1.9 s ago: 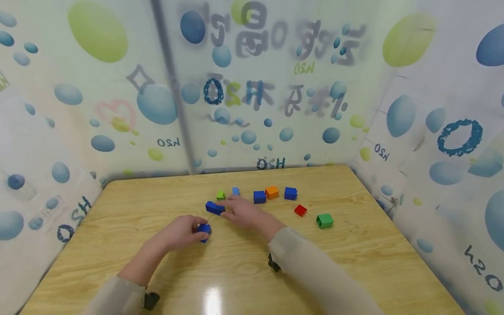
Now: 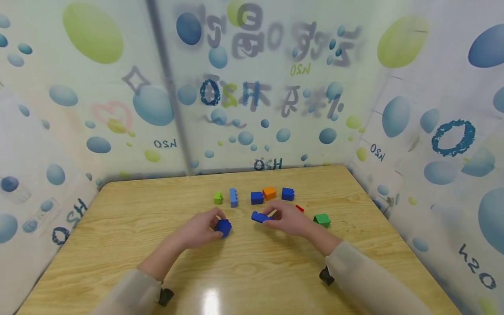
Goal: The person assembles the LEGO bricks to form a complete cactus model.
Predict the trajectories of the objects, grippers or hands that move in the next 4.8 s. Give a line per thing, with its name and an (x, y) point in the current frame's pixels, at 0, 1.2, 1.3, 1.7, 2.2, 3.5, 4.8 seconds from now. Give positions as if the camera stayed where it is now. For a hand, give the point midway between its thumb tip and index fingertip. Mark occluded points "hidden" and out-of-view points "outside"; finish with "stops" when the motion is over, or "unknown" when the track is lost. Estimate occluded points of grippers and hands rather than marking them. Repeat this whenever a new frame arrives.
dark blue square brick: (224, 227) (246, 227) (246, 227) (248, 231) stops
left hand: (220, 228) (241, 227) (241, 227) (243, 229) (243, 230) (242, 226) (241, 225)
right hand: (259, 220) (254, 219) (252, 219) stops

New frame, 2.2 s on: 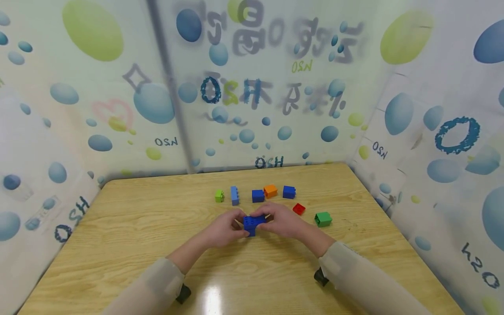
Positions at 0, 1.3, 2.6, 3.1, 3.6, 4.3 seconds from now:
left hand: (244, 228) (243, 224) (242, 223) (242, 221) (216, 201) (217, 193)

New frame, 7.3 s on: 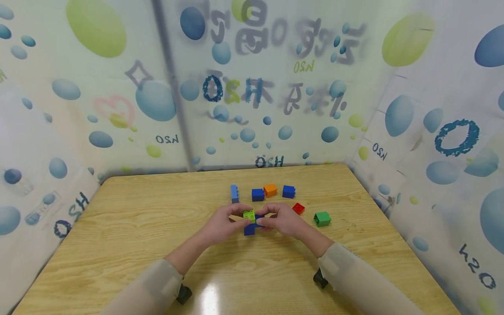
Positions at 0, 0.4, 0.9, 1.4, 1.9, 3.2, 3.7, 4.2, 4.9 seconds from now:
long light blue flat brick: (235, 193) (235, 193) (235, 193) (235, 193) (235, 193) (235, 193) (234, 194) (229, 194) (220, 201)
left hand: (247, 215) (247, 216) (247, 216) (247, 216) (247, 217) (228, 198) (232, 188) (232, 195) (219, 202)

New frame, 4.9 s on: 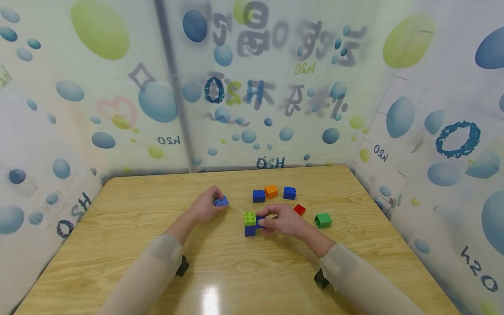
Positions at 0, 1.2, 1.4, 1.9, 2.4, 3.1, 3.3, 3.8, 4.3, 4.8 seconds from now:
long light blue flat brick: (221, 202) (243, 213) stops
left hand: (220, 202) (248, 213) stops

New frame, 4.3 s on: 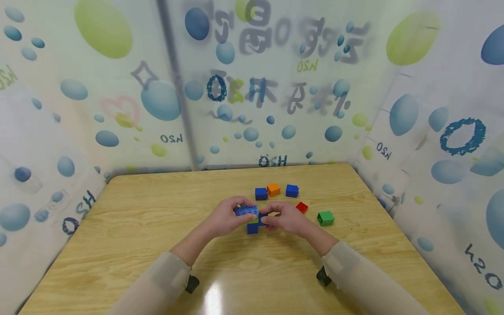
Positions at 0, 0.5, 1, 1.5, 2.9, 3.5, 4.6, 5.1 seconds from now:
dark blue square brick: (261, 193) (261, 193) (261, 193) (261, 193) (260, 194) (244, 185) (231, 192) (232, 204)
left hand: (253, 211) (252, 212) (253, 212) (253, 209) (256, 192) (239, 184) (227, 193) (227, 204)

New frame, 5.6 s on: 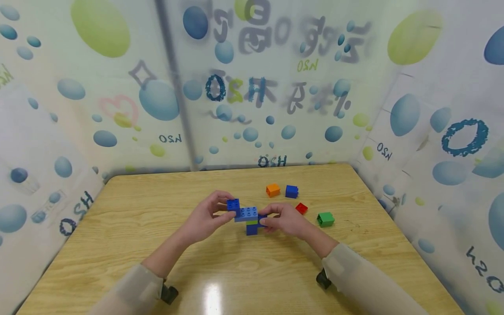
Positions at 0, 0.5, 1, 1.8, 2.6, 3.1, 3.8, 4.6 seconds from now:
left hand: (230, 206) (231, 203) (231, 204) (233, 205) (234, 205) (233, 205) (244, 209) (244, 210)
right hand: (256, 218) (256, 218) (256, 218) (256, 218) (256, 218) (255, 218) (256, 218) (278, 203)

